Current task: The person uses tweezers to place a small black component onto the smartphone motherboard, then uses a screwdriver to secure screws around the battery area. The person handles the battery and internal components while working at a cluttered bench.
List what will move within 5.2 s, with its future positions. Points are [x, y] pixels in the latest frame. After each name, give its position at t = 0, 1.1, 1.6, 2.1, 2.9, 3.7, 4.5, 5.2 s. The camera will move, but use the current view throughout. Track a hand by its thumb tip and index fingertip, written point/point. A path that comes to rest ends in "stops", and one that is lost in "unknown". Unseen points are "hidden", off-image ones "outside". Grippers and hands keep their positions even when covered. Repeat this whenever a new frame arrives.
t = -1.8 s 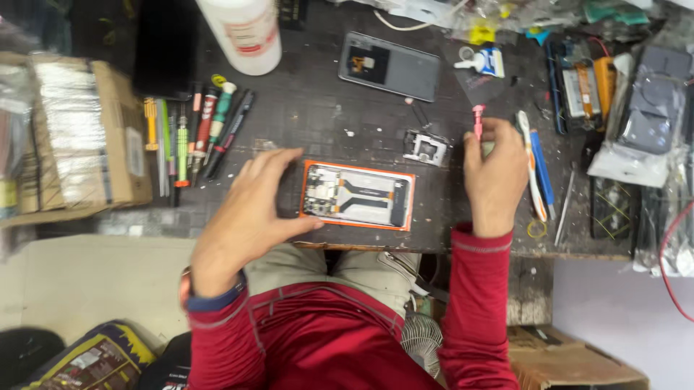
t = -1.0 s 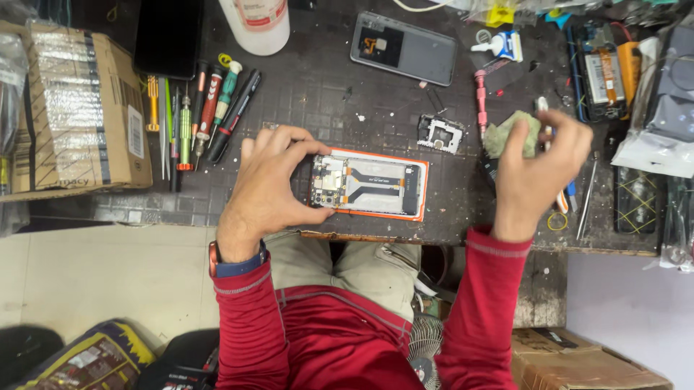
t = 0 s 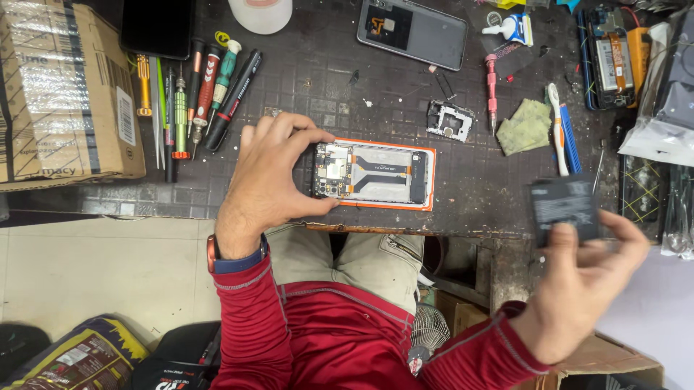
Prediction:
opened smartphone with exposed motherboard: [370, 173] [371, 175] [371, 175] [371, 175] [369, 173] [382, 176] [399, 212] [397, 217]
black phone battery: [564, 211] [441, 161] [441, 164] [499, 180] [483, 191] stops
left hand: [329, 204]/[328, 142] [333, 215]/[346, 196] [338, 210]/[342, 190] [337, 207]/[343, 187] [333, 206]/[328, 171] [355, 212]/[304, 127] [373, 245]/[362, 164] [374, 249]/[362, 168]
right hand: [551, 227]/[592, 215] [456, 170]/[479, 152] [458, 173]/[481, 153] [507, 187]/[534, 180] [360, 212]/[374, 143] [383, 215]/[401, 152] [402, 240]/[418, 215] [401, 234]/[400, 221]

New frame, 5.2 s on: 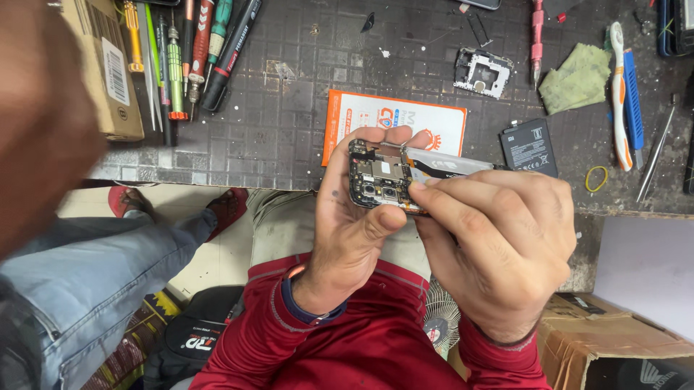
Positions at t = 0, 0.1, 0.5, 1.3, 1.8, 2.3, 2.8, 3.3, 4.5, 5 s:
opened smartphone with exposed motherboard: [420, 182] [420, 183] [416, 184] [409, 201] [408, 244] [406, 249] [405, 241] [400, 219] [398, 139] [392, 145]
left hand: [391, 219]/[381, 128] [391, 219]/[380, 130] [388, 220]/[380, 133] [394, 237]/[375, 126] [377, 245]/[408, 147] [396, 251]/[408, 152] [384, 251]/[397, 151] [354, 230]/[377, 157] [334, 180]/[297, 132] [370, 194]/[348, 109]
right hand: [423, 202]/[422, 187] [422, 201]/[420, 188] [417, 205]/[420, 187] [406, 233]/[424, 192] [412, 242]/[428, 225] [407, 254]/[423, 235] [411, 244]/[422, 216] [402, 289]/[432, 182] [423, 183]/[409, 104] [483, 173]/[542, 125]

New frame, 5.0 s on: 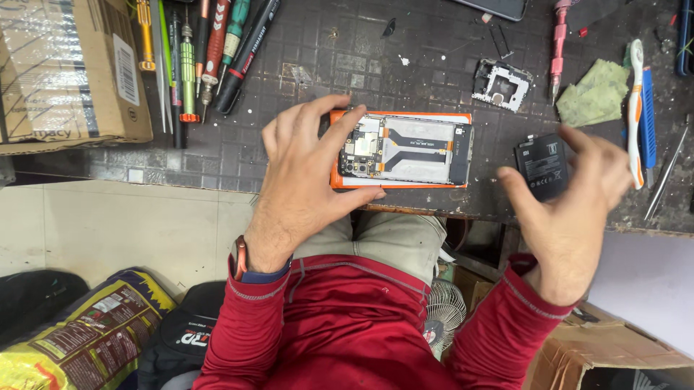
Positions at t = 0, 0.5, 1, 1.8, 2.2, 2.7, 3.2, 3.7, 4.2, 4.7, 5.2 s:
black phone battery: [543, 167] [539, 173] [430, 157] [413, 153] [414, 154] [417, 154] stops
right hand: [493, 180]/[555, 135] [522, 184]/[569, 167] [438, 190]/[451, 126] [423, 192]/[417, 128] [413, 200]/[399, 162] [415, 198]/[395, 170] [418, 195]/[395, 172] [416, 191]/[395, 168] [414, 192]/[396, 169] [412, 195]/[390, 170] [406, 191]/[387, 169]

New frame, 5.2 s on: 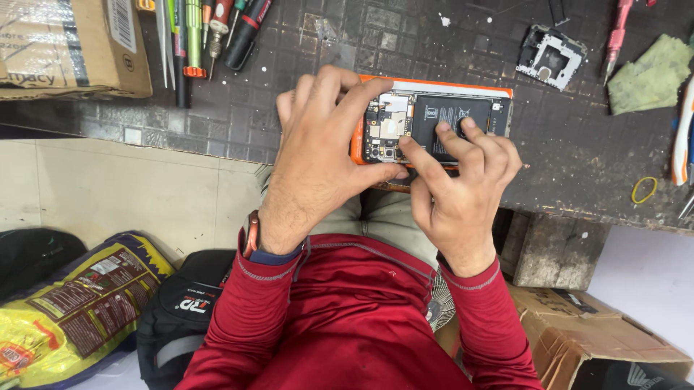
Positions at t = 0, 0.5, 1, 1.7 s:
black and silver motherboard cover: [550, 56] [550, 56] [550, 56] [566, 57]
left hand: [403, 180]/[386, 84] [399, 178]/[380, 74] [393, 174]/[373, 68] [391, 170]/[372, 71]
right hand: [425, 169]/[408, 143] [421, 164]/[430, 131] [512, 119]/[554, 78] [570, 59]/[586, 50]

